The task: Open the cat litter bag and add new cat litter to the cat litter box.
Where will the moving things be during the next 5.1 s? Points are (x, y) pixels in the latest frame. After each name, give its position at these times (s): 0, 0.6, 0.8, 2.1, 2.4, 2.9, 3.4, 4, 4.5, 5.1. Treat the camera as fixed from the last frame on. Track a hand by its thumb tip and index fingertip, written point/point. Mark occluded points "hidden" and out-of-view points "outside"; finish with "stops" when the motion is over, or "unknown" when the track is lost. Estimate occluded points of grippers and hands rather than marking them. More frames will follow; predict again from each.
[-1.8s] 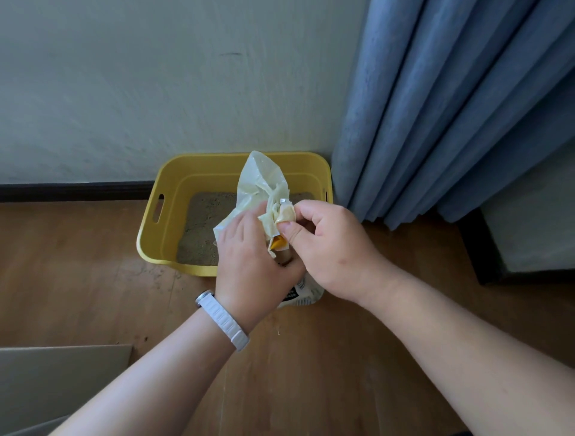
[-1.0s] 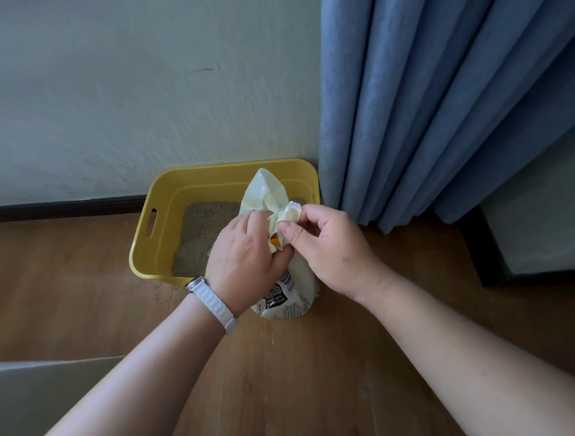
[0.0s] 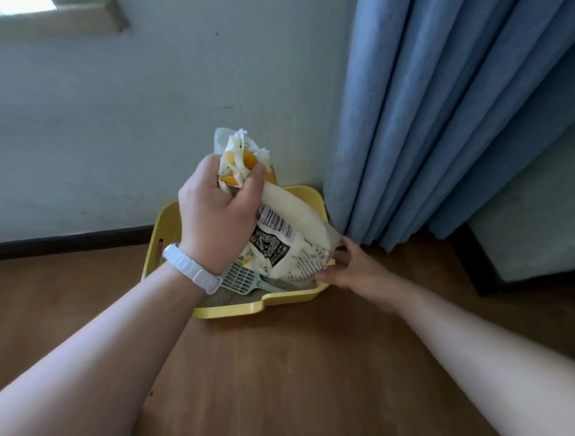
cream cat litter bag: (283, 229) (283, 214) (299, 214) (318, 197) (320, 198) (323, 199) (327, 198) (328, 195) (325, 196) (321, 197)
left hand: (256, 163)/(240, 185) (255, 163)/(233, 156) (265, 175)/(244, 159) (292, 197)/(260, 168) (290, 196)/(263, 176) (295, 201)/(275, 187) (296, 206)/(279, 192) (297, 207)/(281, 197) (295, 209)/(280, 199) (293, 214)/(278, 206)
right hand: (310, 279)/(327, 232) (325, 233)/(326, 217) (336, 221)/(340, 206) (367, 171)/(370, 165) (365, 167)/(367, 162) (365, 163)/(366, 160) (363, 163)/(366, 162) (358, 158)/(361, 159) (353, 159)/(356, 157) (343, 158)/(344, 155)

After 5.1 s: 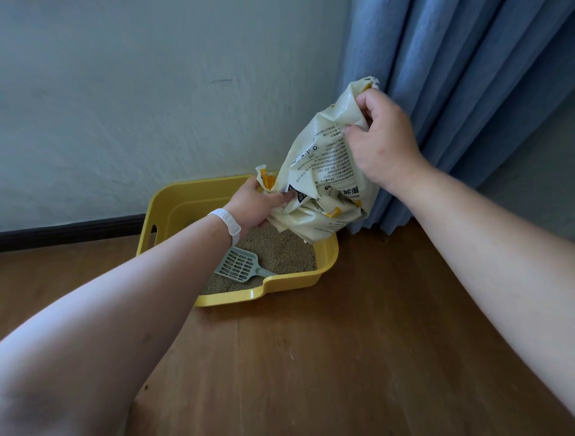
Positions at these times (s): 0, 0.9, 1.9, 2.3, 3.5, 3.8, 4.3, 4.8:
cream cat litter bag: (325, 169) (315, 170) (309, 165) (305, 164) (318, 164) (300, 162) (248, 155) (226, 161)
left hand: (296, 189)/(279, 184) (288, 195)/(275, 190) (286, 192)/(276, 182) (279, 190)/(267, 182) (291, 196)/(279, 194) (274, 196)/(264, 193) (229, 188)/(220, 184) (206, 193)/(197, 188)
right hand: (349, 124)/(350, 121) (329, 128)/(328, 123) (318, 120)/(315, 117) (319, 115)/(317, 111) (337, 104)/(332, 99) (316, 106)/(312, 101) (258, 100)/(260, 94) (236, 111)/(238, 107)

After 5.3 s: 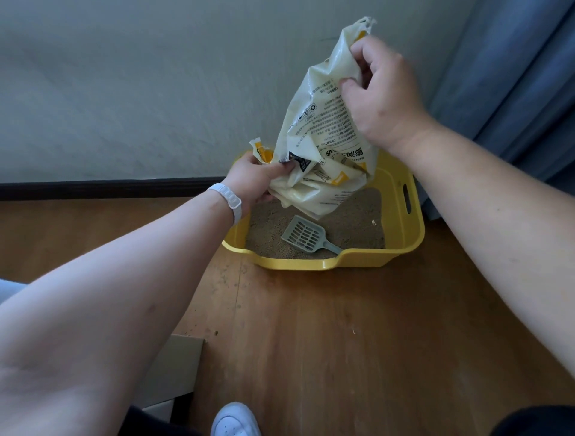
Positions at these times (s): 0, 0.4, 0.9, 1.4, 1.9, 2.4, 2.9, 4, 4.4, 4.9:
cream cat litter bag: (323, 130) (385, 138) (448, 157) (487, 176) (505, 191) (522, 184) (546, 212) (557, 245) (574, 238) outside
left hand: (295, 162)/(282, 160) (344, 150)/(327, 141) (414, 125)/(406, 123) (466, 130)/(459, 127) (494, 150)/(486, 151) (450, 150)/(458, 149) (468, 154)/(479, 154) (499, 110)/(516, 110) (531, 106)/(544, 105) (461, 136)/(438, 93)
right hand: (349, 79)/(348, 75) (445, 90)/(446, 83) (531, 140)/(523, 143) (535, 177)/(542, 155) (523, 124)/(533, 139) (574, 116)/outside (530, 152)/(523, 121) (504, 205)/(497, 180) (519, 126)/(534, 144) outside

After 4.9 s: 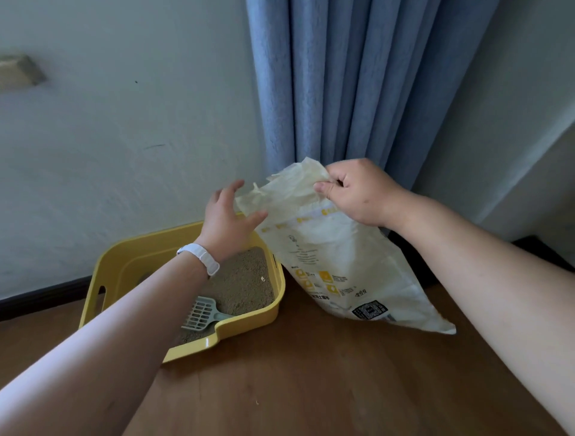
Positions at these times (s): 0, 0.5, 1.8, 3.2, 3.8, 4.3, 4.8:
cream cat litter bag: (337, 252) (340, 240) (238, 125) outside outside outside outside
left hand: (264, 210)/(242, 179) (265, 216)/(250, 219) (126, 116)/(78, 121) outside outside outside outside
right hand: (315, 184)/(338, 196) (347, 174)/(376, 188) outside/(284, 22) outside outside outside (4, 269)/(23, 242)

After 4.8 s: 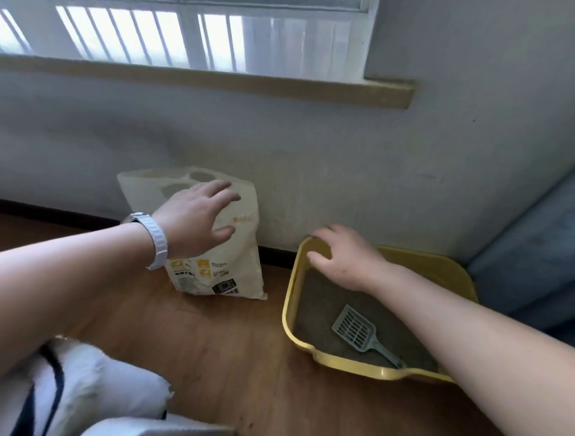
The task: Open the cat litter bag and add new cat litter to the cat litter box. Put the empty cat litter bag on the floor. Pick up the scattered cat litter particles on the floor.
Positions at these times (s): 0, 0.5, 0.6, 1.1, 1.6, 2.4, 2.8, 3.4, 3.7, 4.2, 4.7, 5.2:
left hand: (238, 228)/(240, 192) (364, 299)/(363, 263) (384, 313)/(381, 275) (462, 366)/(445, 319) outside unknown
right hand: (307, 248)/(311, 226) (407, 300)/(402, 274) (425, 313)/(417, 286) (528, 368)/(504, 338) outside unknown

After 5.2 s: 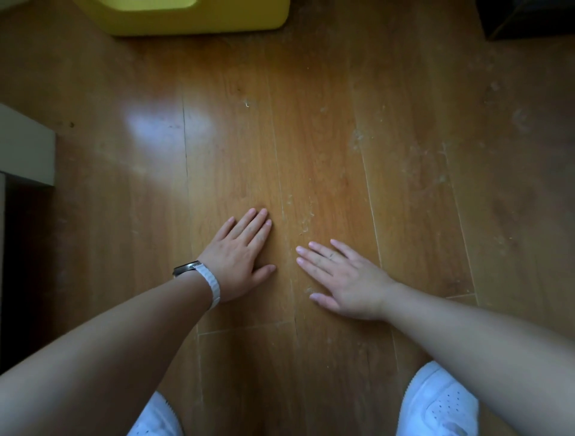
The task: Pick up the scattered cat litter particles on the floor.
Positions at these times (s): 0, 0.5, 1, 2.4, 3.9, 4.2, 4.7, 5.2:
left hand: (275, 263)/(270, 214) (280, 265)/(272, 218) (283, 247)/(279, 213) (253, 181)/(282, 188) (308, 135)/(332, 138) (300, 141)/(324, 142) (256, 165)/(286, 166) (221, 157)/(257, 159)
right hand: (311, 294)/(302, 255) (300, 263)/(300, 222) (323, 228)/(323, 220) (270, 205)/(273, 209) (374, 135)/(375, 138) (376, 133)/(375, 140) (284, 151)/(285, 156) (242, 179)/(243, 182)

